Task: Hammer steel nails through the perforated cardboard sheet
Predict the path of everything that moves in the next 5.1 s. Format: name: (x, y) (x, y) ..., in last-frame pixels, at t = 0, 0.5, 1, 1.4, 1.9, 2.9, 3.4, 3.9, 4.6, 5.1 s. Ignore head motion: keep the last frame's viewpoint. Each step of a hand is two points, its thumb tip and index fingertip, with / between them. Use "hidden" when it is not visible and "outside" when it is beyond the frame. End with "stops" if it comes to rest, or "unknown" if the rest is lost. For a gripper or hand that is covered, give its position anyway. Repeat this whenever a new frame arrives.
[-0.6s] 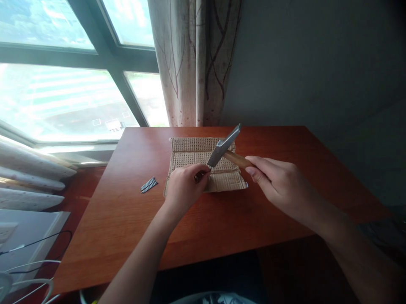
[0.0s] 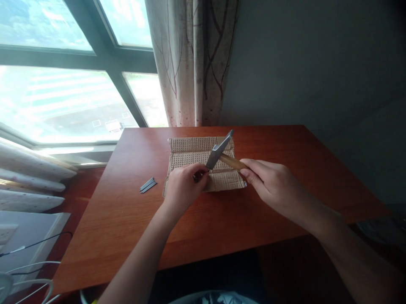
wooden-handled hammer: (249, 171) (248, 172) (248, 171) (247, 175) (247, 176) (243, 178) (293, 156) (308, 153) (299, 158) (298, 154)
left hand: (204, 175)/(207, 175) (206, 173)/(208, 175) (207, 173)/(208, 176) (207, 174)/(207, 176) (205, 176)/(207, 174) (206, 185)/(206, 174) (174, 169)/(172, 157) (175, 166)/(171, 160) (181, 173)/(183, 167) (180, 172)/(182, 168)
right hand: (243, 171)/(236, 169) (243, 172)/(235, 170) (245, 173)/(237, 166) (243, 176)/(235, 170) (241, 177)/(234, 170) (238, 180)/(232, 175) (283, 159)/(285, 152) (296, 144)/(298, 137) (283, 151)/(284, 150) (293, 144)/(286, 162)

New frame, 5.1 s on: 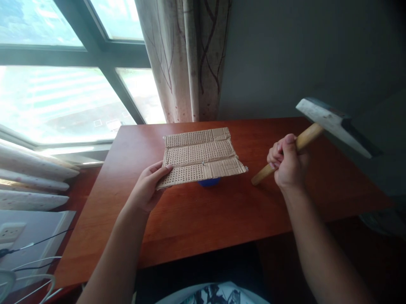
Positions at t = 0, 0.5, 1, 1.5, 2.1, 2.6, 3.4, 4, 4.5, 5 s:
steel nail: (204, 163) (205, 171) (205, 171) (204, 172) (204, 172) (204, 172) (204, 172) (204, 172) (204, 172) hidden
steel nail: hidden hidden hidden hidden hidden hidden hidden hidden (196, 172) (205, 168)
left hand: (175, 168)/(178, 164) (177, 171)/(180, 165) (176, 173)/(178, 166) (149, 170)/(149, 168) (148, 186)/(147, 186) (148, 185)/(147, 186) (149, 185)/(148, 186) (149, 186)/(147, 190) (196, 175)/(191, 172) (203, 169)/(203, 168)

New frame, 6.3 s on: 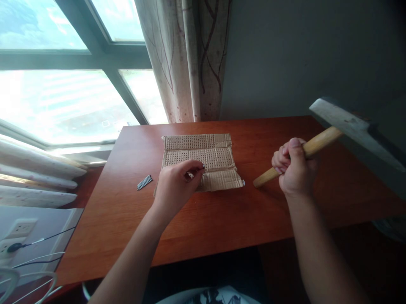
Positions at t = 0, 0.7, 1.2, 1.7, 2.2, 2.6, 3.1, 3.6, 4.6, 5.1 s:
wooden-handled hammer: (303, 150) (266, 163) (246, 174) (244, 174) (246, 174) (243, 173) (246, 172) (240, 177) stops
left hand: (202, 171)/(202, 171) (201, 172)/(204, 171) (202, 174)/(204, 173) (201, 173)/(205, 172) (203, 173)/(206, 173) (202, 172)/(205, 172) (203, 172)/(206, 172) (202, 173)/(204, 176) (205, 182)/(202, 168) (205, 182)/(202, 168)
right hand: (291, 139)/(288, 157) (251, 157)/(259, 167) (230, 173)/(246, 185) (229, 175)/(245, 187) (232, 176)/(248, 188) (230, 173)/(246, 186) (228, 174)/(246, 187) (227, 175)/(238, 189) (225, 177)/(233, 189) (226, 179)/(228, 189)

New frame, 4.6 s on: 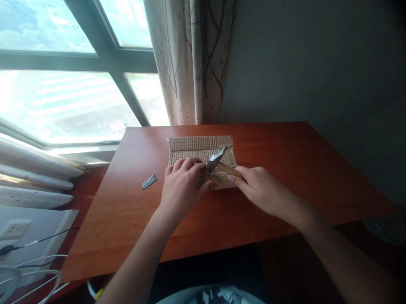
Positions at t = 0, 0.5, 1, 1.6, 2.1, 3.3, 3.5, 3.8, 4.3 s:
wooden-handled hammer: (242, 177) (242, 178) (296, 146) (294, 150) (290, 152) stops
left hand: (210, 181)/(207, 168) (210, 181)/(207, 168) (209, 178)/(205, 166) (149, 175)/(147, 168) (152, 183)/(151, 183) (206, 172)/(205, 169) (209, 170)/(210, 169) stops
right hand: (230, 176)/(237, 187) (231, 178)/(233, 188) (275, 139)/(285, 160) (286, 137)/(282, 159) (278, 141)/(273, 148) (277, 141)/(274, 156) stops

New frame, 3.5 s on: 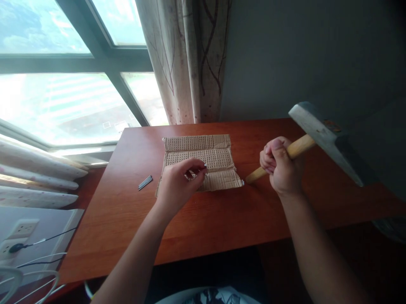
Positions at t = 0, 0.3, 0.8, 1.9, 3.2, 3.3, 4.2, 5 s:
wooden-handled hammer: (289, 151) (288, 150) (288, 150) (290, 151) (245, 170) stops
right hand: (275, 141)/(271, 156) (273, 140)/(270, 156) (273, 140)/(270, 156) (274, 140)/(271, 155) (229, 170)/(243, 180) stops

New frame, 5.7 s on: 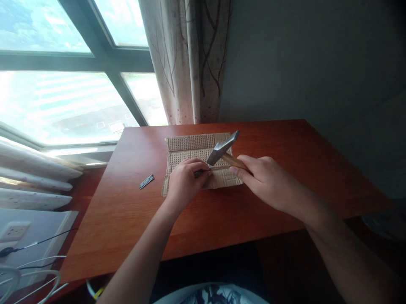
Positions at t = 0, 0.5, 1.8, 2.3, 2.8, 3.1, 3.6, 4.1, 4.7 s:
wooden-handled hammer: (246, 168) (247, 170) (263, 160) (282, 150) (289, 149) (290, 148) stops
left hand: (209, 171)/(210, 173) (210, 178)/(208, 166) (210, 178)/(208, 167) (209, 178)/(208, 166) (186, 178)/(189, 170) (143, 180)/(142, 176) (148, 184)/(149, 184) (149, 183)/(147, 185) (149, 184)/(148, 182)
right hand: (231, 169)/(244, 180) (233, 171)/(244, 181) (243, 156)/(253, 165) (269, 141)/(275, 160) (280, 134)/(277, 154) (279, 134)/(277, 152) (279, 132)/(281, 153) stops

